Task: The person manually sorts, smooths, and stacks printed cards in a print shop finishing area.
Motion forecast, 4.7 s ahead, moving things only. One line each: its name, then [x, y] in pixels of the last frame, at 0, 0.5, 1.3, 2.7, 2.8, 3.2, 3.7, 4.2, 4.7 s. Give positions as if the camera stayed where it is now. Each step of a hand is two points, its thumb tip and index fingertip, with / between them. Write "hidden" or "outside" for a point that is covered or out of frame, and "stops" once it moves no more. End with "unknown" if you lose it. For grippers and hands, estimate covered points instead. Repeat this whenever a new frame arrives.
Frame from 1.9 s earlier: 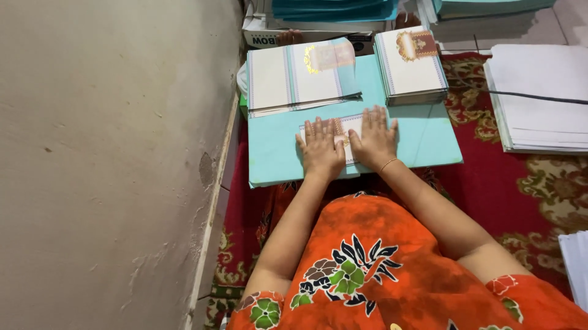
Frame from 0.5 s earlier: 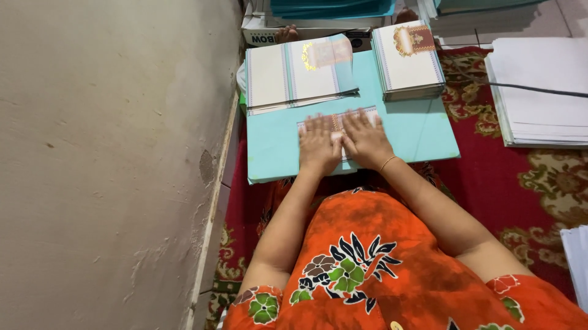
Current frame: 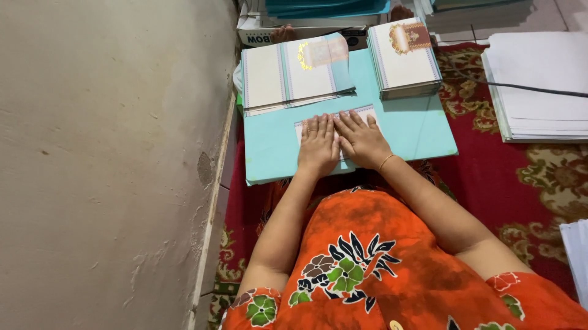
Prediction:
folded cream card with gold and maroon ornament: [338, 136] [338, 134] [340, 137] [407, 58] [405, 58] [407, 49] stops
cream card with teal flap and gold ornament: [296, 71] [296, 71] [296, 71] [296, 71] [296, 71] [296, 71] [300, 73] [328, 137] [330, 140]
left hand: [339, 140]/[330, 119] [335, 137]/[326, 118] [346, 149]/[338, 124] [342, 143]/[317, 113] [341, 142]/[315, 113] [303, 108]/[293, 76] [298, 114]/[301, 100] [347, 148]/[321, 121] [342, 142]/[321, 121]
right hand: [339, 140]/[335, 119] [340, 139]/[339, 118] [345, 148]/[341, 126] [407, 71]/[439, 50] [405, 72]/[436, 56] [335, 97]/[333, 69] [343, 88]/[340, 84] [378, 163]/[374, 152] [344, 125]/[357, 101]

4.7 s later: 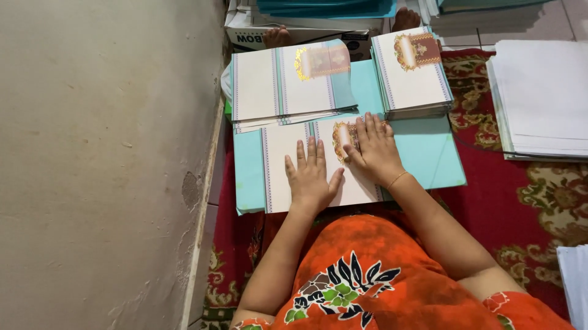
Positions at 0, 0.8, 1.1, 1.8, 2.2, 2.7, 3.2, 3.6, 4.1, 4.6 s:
left hand: [342, 168]/[320, 142] [343, 169]/[320, 143] [342, 170]/[320, 143] [343, 170]/[319, 142] [344, 169]/[321, 143] [360, 199]/[348, 166] [353, 208]/[344, 166] [349, 172]/[327, 141] [345, 155]/[317, 130] [343, 152]/[317, 125]
right hand: [344, 146]/[358, 120] [354, 184]/[363, 151] [348, 153]/[360, 125] [340, 142]/[357, 115] [359, 194]/[368, 158] [346, 152]/[356, 124] stops

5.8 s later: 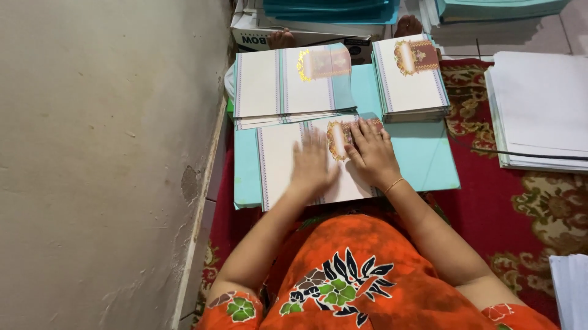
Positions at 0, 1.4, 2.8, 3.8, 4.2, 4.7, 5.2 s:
cream card with teal flap and gold ornament: [323, 162] [371, 141] [347, 161] stops
left hand: [340, 165]/[323, 134] [380, 202]/[360, 136] [335, 147]/[317, 122] [355, 179]/[343, 147] [348, 166]/[334, 138] [339, 153]/[321, 127] [339, 146]/[320, 121]
right hand: [345, 148]/[350, 125] [384, 135]/[369, 115] [351, 149]/[348, 133] stops

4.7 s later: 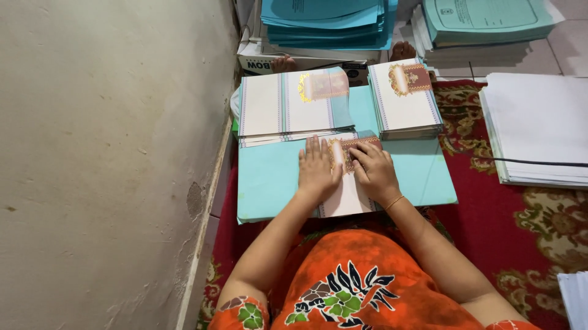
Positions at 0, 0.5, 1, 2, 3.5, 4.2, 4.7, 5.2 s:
left hand: [341, 166]/[323, 141] [341, 158]/[322, 135] [346, 171]/[328, 147] [359, 204]/[336, 167] [330, 207]/[326, 172] [354, 165]/[329, 142] [364, 196]/[329, 162] [359, 192]/[328, 156]
right hand: [354, 162]/[349, 149] [353, 162]/[349, 149] [353, 163]/[348, 149] [354, 162]/[348, 149] [349, 164]/[347, 150] [344, 172]/[335, 163] stops

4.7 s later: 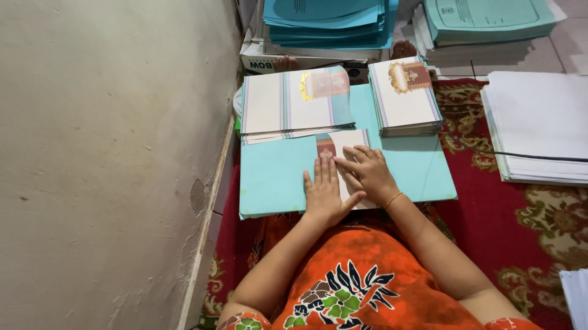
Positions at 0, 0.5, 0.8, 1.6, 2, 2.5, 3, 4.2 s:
left hand: [366, 195]/[332, 162] [361, 191]/[330, 156] [356, 178]/[328, 148] [352, 161]/[323, 138] [367, 210]/[336, 170] [364, 194]/[332, 159] [356, 169]/[324, 142] [362, 169]/[331, 140]
right hand: [343, 172]/[334, 161] [345, 174]/[335, 161] [348, 175]/[334, 161] [344, 172]/[344, 169] [346, 173]/[336, 162] [347, 173]/[336, 162] [346, 173]/[340, 166] [351, 178]/[345, 151]

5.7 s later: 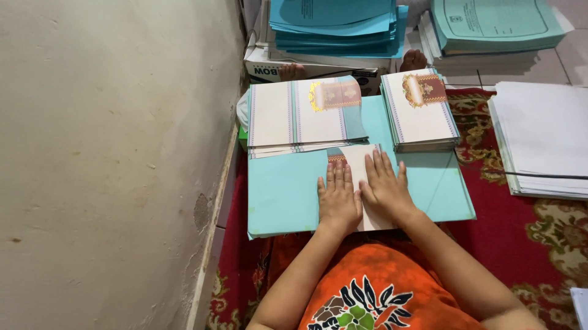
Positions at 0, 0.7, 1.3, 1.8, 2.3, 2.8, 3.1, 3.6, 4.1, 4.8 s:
right hand: [361, 181]/[367, 158] [361, 175]/[367, 152] [359, 174]/[365, 151] [366, 194]/[370, 170] [370, 209]/[372, 183] [363, 187]/[369, 162] [363, 183]/[367, 158] [368, 202]/[372, 176] [366, 194]/[371, 169] [366, 210]/[365, 182]

